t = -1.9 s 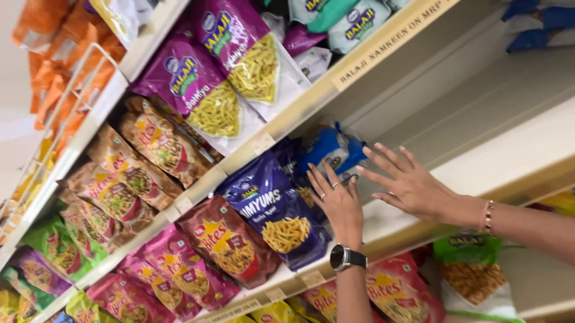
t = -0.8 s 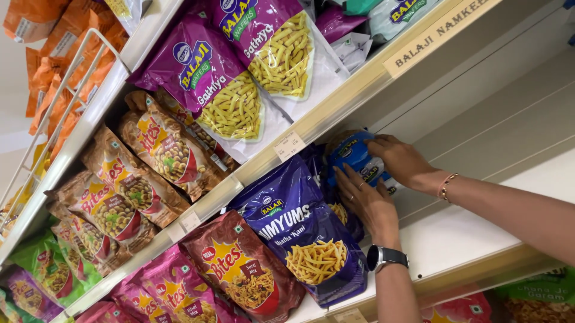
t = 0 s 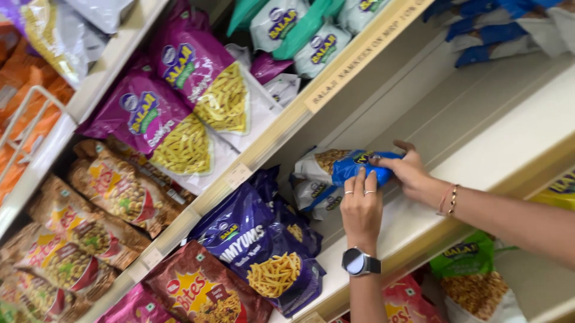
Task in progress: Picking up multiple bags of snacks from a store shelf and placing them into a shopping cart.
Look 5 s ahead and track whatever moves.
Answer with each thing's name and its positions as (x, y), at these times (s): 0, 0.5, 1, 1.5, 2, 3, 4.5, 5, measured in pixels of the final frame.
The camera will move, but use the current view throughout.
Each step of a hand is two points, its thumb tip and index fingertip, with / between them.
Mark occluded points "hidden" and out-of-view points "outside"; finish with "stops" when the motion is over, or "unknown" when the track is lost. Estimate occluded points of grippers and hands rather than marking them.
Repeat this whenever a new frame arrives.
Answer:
blue Balaji Shing Bhujia bag: (349, 167) (472, 197) outside outside outside outside stops
blue Balaji Shing Bhujia bag: (312, 194) (312, 194) (312, 194) (312, 194) (312, 194) (312, 194) (312, 194) (301, 178)
left hand: (375, 187)/(369, 172) (446, 207)/(399, 166) outside outside outside outside (321, 192)/(296, 178) (315, 187)/(291, 179)
right hand: (374, 159)/(397, 142) (493, 168)/(466, 118) outside outside outside outside (321, 194)/(301, 172) (317, 187)/(306, 171)

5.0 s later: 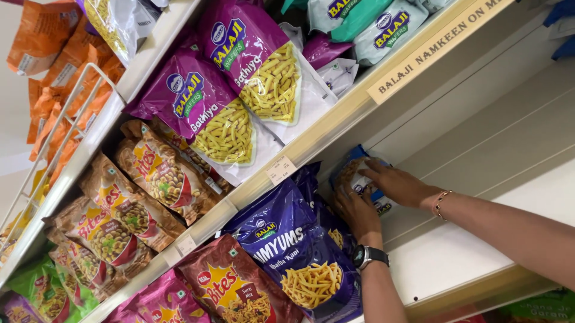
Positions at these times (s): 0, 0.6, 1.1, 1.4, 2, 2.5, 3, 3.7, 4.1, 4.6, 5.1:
blue Balaji Shing Bhujia bag: (358, 178) (382, 190) (392, 199) (411, 199) outside outside outside outside outside hidden hidden
left hand: (369, 189)/(342, 177) (363, 192)/(344, 191) (375, 194)/(348, 191) (386, 194)/(359, 186) outside/(505, 294) outside outside outside outside outside/(494, 297) (395, 217)/(362, 201)
right hand: (371, 189)/(359, 170) (391, 173)/(405, 154) (391, 190)/(400, 159) (415, 180)/(418, 157) outside outside outside outside outside outside (416, 230)/(399, 198)

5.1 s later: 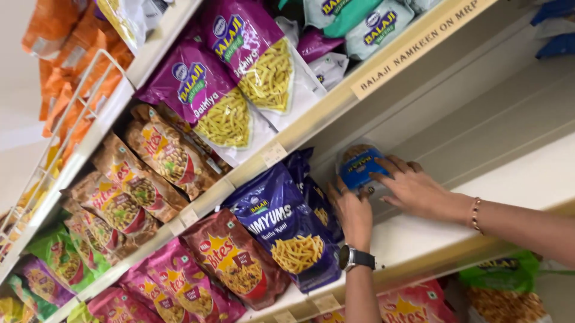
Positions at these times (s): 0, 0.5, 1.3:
blue Balaji Shing Bhujia bag: (361, 167) (357, 172) (379, 173)
left hand: (365, 190)/(337, 175) (359, 195)/(341, 193) (374, 184)/(359, 186)
right hand: (382, 200)/(368, 172) (376, 174)/(378, 166) (383, 186)/(393, 175)

